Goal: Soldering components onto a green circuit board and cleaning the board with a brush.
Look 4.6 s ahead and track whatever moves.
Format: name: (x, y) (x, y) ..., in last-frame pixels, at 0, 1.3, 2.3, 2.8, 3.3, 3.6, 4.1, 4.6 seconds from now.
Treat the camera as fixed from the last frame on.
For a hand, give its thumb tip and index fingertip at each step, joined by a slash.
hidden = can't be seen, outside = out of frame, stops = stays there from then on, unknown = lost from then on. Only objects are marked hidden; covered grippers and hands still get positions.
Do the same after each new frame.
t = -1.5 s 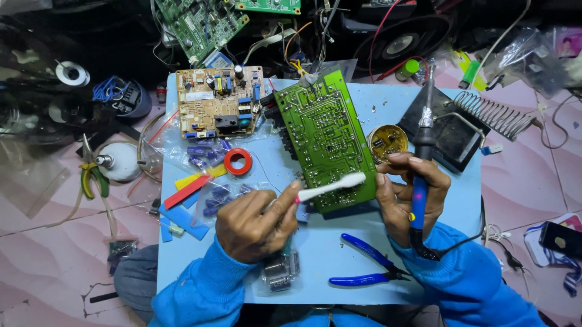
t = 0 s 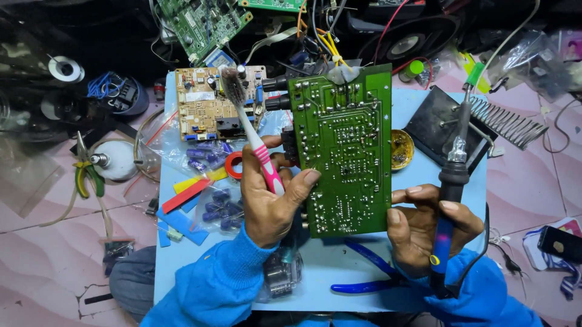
green circuit board with black terminals: (344, 153) (348, 153) (347, 160) (344, 157) (341, 163) (342, 163) (351, 162) (354, 164)
pink and white toothbrush: (256, 144) (260, 139) (266, 137) (255, 145) (254, 141) (261, 140) (268, 148) (270, 148)
blue and black soldering iron: (450, 193) (448, 196) (445, 196) (441, 189) (443, 184) (444, 190) (452, 174) (453, 171)
left hand: (313, 177)/(278, 140) (308, 176)/(280, 138) (307, 168)/(288, 134) (307, 176)/(280, 139) (308, 172)/(281, 135) (304, 173)/(284, 135) (311, 180)/(291, 141) (315, 180)/(293, 143)
right hand: (396, 216)/(449, 209) (396, 221)/(449, 209) (389, 226)/(445, 211) (386, 218)/(441, 201) (389, 220)/(441, 197) (387, 223)/(445, 204) (393, 204)/(450, 183) (393, 203)/(452, 182)

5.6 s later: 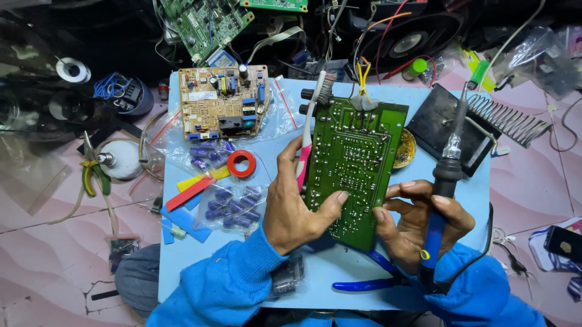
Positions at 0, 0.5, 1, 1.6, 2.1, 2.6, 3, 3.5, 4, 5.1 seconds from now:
green circuit board with black terminals: (354, 170) (350, 172) (353, 170) (353, 163) (351, 167) (354, 165) (351, 168) (358, 167) (368, 162) (391, 161)
pink and white toothbrush: (306, 139) (305, 142) (308, 141) (296, 142) (295, 142) (298, 142) (296, 143) (305, 138) (317, 141) (338, 157)
blue and black soldering iron: (443, 189) (431, 194) (435, 192) (450, 167) (451, 167) (453, 176) (449, 187) (457, 188) (470, 175) (478, 162)
left hand: (338, 195)/(302, 133) (332, 196)/(304, 133) (330, 198)/(305, 134) (336, 190)/(300, 140) (332, 187)/(300, 140) (334, 194)/(300, 141) (334, 194)/(298, 143) (349, 192)/(306, 136) (364, 193)/(315, 136) (378, 195)/(329, 150)
right hand: (378, 217)/(440, 204) (371, 219)/(427, 207) (375, 217)/(430, 206) (386, 198)/(450, 174) (389, 196)/(450, 172) (387, 205)/(448, 187) (382, 208)/(440, 205) (385, 199)/(451, 193) (398, 191)/(468, 180) (404, 178)/(482, 155)

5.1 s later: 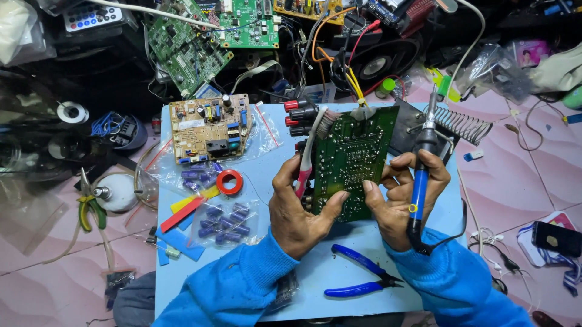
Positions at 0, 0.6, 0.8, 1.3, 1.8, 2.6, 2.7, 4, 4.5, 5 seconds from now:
green circuit board with black terminals: (352, 163) (339, 166) (337, 165) (338, 165) (347, 165) (340, 168) stops
pink and white toothbrush: (306, 163) (288, 147) (285, 146) (283, 145) (292, 158) (286, 145) (286, 145) (282, 147) stops
left hand: (344, 194)/(296, 157) (337, 187)/(293, 147) (333, 183)/(293, 147) (323, 180)/(292, 150) (330, 187)/(295, 154) (319, 179)/(292, 150) (319, 179)/(292, 150) (297, 180)/(289, 152) (299, 191)/(289, 153) (303, 194)/(289, 151)
right hand: (367, 179)/(427, 152) (376, 179)/(432, 161) (371, 181)/(428, 163) (371, 181)/(429, 163) (363, 182)/(424, 159) (377, 182)/(432, 165) (377, 183)/(432, 165) (377, 180)/(430, 163) (376, 186)/(423, 164) (379, 183)/(424, 159)

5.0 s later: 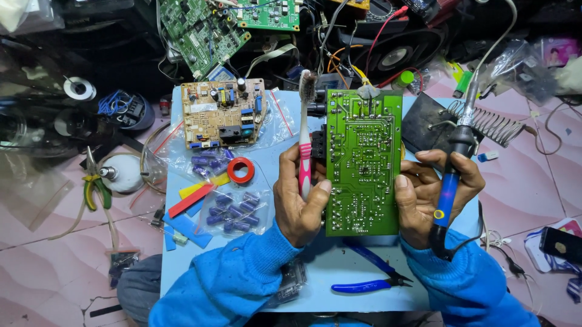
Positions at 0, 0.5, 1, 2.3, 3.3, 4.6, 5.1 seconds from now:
green circuit board with black terminals: (364, 163) (362, 162) (369, 158) (357, 164) (358, 167) (354, 168) (354, 170)
pink and white toothbrush: (305, 141) (302, 141) (306, 150) (281, 132) (299, 127) (287, 126) (283, 125)
blue and black soldering iron: (457, 156) (452, 155) (463, 164) (448, 150) (441, 145) (443, 150) (439, 148)
left hand: (324, 189)/(311, 143) (323, 190)/(309, 145) (325, 197)/(309, 148) (305, 145)/(300, 133) (326, 156)/(294, 127) (329, 160)/(293, 120) (328, 160)/(293, 122)
right hand: (403, 182)/(457, 159) (400, 180)/(452, 157) (403, 183)/(461, 175) (399, 181)/(451, 151) (400, 176)/(447, 142) (398, 184)/(449, 149) (396, 183)/(445, 146)

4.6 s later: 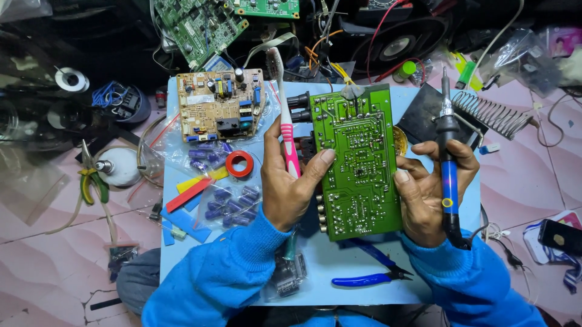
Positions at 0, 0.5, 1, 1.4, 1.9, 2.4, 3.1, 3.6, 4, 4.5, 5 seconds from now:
green circuit board with black terminals: (356, 163) (355, 165) (355, 167) (353, 165) (351, 167) (352, 168) (346, 161) (344, 161) (339, 154) stops
pink and white toothbrush: (286, 120) (282, 119) (281, 120) (279, 121) (277, 121) (277, 122) (270, 119) (271, 118) (261, 120) (256, 128) (260, 130)
blue and black soldering iron: (447, 144) (443, 142) (441, 142) (437, 139) (435, 141) (435, 141) (439, 145) (440, 147) (445, 158) (417, 169) (414, 168)
left hand: (329, 156)/(292, 113) (328, 155)/(292, 115) (330, 157)/(290, 117) (327, 155)/(286, 116) (321, 153)/(285, 121) (334, 149)/(290, 118) (313, 149)/(280, 116) (308, 146)/(285, 120) (307, 147)/(273, 118) (313, 153)/(264, 121) (319, 156)/(264, 123)
right hand: (401, 179)/(454, 143) (398, 178)/(449, 140) (397, 177)/(446, 141) (395, 175)/(443, 138) (393, 179)/(442, 139) (393, 170)/(443, 138) (390, 189)/(442, 148) (390, 192)/(443, 150) (383, 197)/(445, 160) (355, 212)/(412, 172) (350, 213)/(408, 170)

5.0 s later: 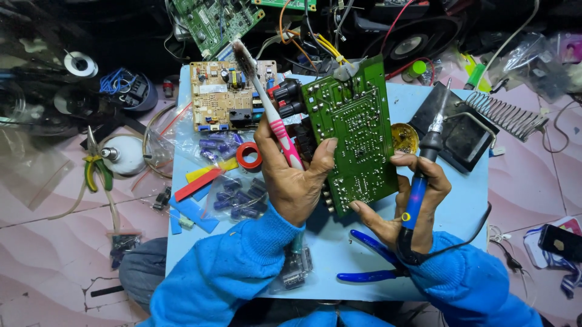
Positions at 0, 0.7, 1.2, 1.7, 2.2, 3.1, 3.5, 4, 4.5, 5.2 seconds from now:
pink and white toothbrush: (274, 117) (266, 112) (270, 110) (274, 107) (277, 108) (274, 104) stops
blue and black soldering iron: (426, 161) (439, 166) (443, 165) (445, 163) (467, 157) (455, 173) (439, 177) (431, 184) (429, 185) (427, 191)
left hand: (332, 146)/(278, 110) (319, 139)/(272, 107) (321, 137)/(280, 107) (323, 136)/(286, 105) (322, 135)/(290, 110) (323, 131)/(284, 103) (322, 130)/(283, 103) (320, 131)/(283, 103) (315, 128)/(279, 101) (315, 126)/(282, 104)
right hand: (359, 205)/(420, 162) (380, 201)/(434, 169) (372, 203)/(437, 172) (381, 202)/(443, 170) (464, 205)/(470, 165) (493, 167)/(467, 169) (470, 165)/(449, 174) (457, 179)/(445, 177) (446, 180)/(446, 176) (436, 194)/(441, 182)

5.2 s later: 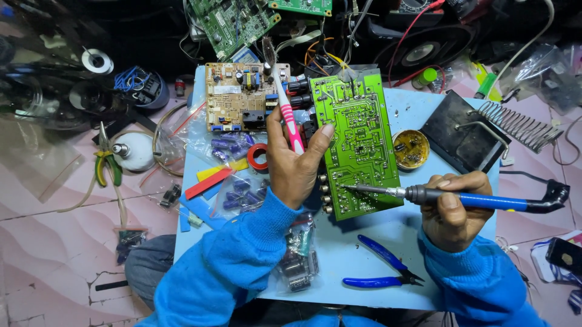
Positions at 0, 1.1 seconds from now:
blue and black soldering iron: (436, 196) (417, 188)
right hand: (446, 199)/(451, 188) (422, 183)/(423, 181)

